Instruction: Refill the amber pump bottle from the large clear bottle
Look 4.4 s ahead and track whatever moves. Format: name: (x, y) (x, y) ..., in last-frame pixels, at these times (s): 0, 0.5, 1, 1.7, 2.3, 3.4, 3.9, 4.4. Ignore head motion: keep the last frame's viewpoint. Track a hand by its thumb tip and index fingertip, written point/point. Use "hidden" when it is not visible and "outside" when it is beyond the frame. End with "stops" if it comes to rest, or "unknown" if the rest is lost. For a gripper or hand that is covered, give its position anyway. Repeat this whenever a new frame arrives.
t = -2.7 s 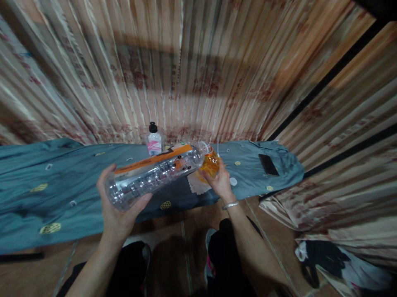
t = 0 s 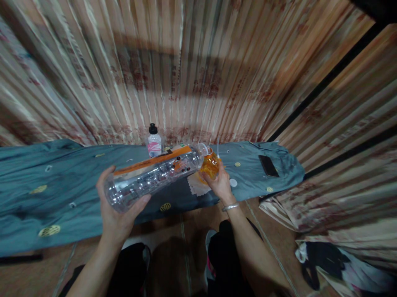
left hand: (153, 195)/(117, 167) (152, 195)/(116, 166) (152, 195)/(116, 165) (153, 194)/(117, 167) (152, 195)/(116, 168) (159, 196)/(127, 170) unknown

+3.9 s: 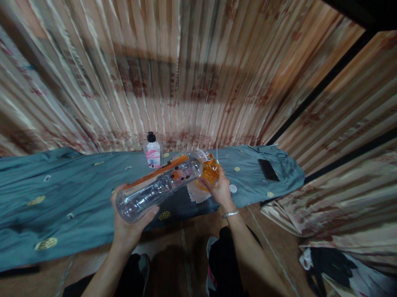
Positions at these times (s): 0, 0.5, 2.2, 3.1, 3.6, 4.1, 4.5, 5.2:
large clear bottle with orange label: (160, 184) (160, 185) hidden (168, 187) (169, 186) (172, 184) (171, 185) (162, 181)

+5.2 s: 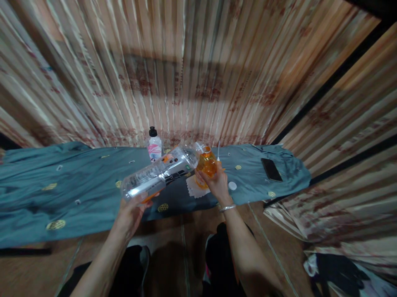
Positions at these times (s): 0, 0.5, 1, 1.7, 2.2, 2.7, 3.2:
large clear bottle with orange label: (161, 173) (158, 173) (157, 174) (154, 175) (153, 174) (151, 175) (150, 175)
left hand: (151, 193)/(146, 178) (147, 191)/(138, 172) (145, 193)/(133, 176) (141, 193)/(129, 174) (141, 192)/(127, 174) (138, 191)/(127, 172) (137, 192)/(123, 170)

